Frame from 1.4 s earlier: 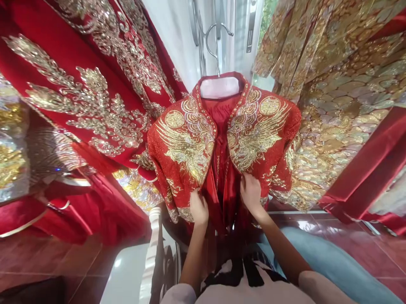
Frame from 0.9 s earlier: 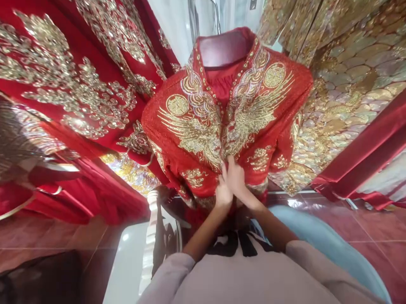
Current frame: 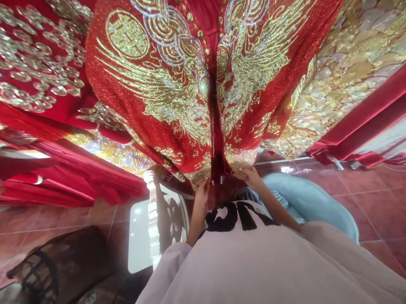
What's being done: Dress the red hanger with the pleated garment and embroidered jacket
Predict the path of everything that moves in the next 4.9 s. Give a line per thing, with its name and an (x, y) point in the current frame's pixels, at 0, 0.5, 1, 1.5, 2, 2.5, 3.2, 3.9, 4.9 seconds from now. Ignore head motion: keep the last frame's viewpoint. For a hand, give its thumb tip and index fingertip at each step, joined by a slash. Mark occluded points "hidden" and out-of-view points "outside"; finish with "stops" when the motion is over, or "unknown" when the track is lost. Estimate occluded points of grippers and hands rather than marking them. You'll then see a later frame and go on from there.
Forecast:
red jacket with gold embroidery: (213, 93) (210, 97) (210, 99) (210, 103) (210, 106) (211, 103) (211, 96) (215, 94) (214, 99)
left hand: (207, 179)/(205, 178) (216, 188)/(216, 187) (220, 177)/(221, 177) (222, 176)/(222, 176) (223, 175)/(222, 173) (222, 175)/(220, 175) (221, 175)/(217, 170) unknown
right hand: (239, 170)/(239, 165) (234, 175)/(237, 174) (228, 180)/(231, 176) (227, 178)/(231, 172) (225, 175)/(228, 169) (227, 173)/(228, 172) (220, 175)/(224, 182) (217, 151)/(217, 153) (223, 127)/(225, 138)

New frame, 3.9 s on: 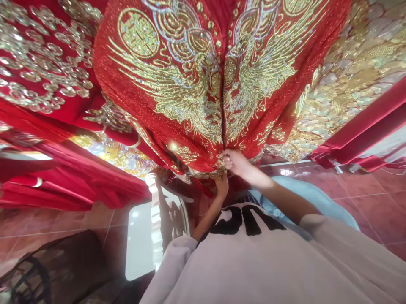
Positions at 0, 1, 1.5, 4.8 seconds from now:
red jacket with gold embroidery: (221, 97) (219, 102) (214, 105) hidden
right hand: (222, 154)/(222, 156) (230, 130)/(232, 141) (235, 179)/(239, 186) unknown

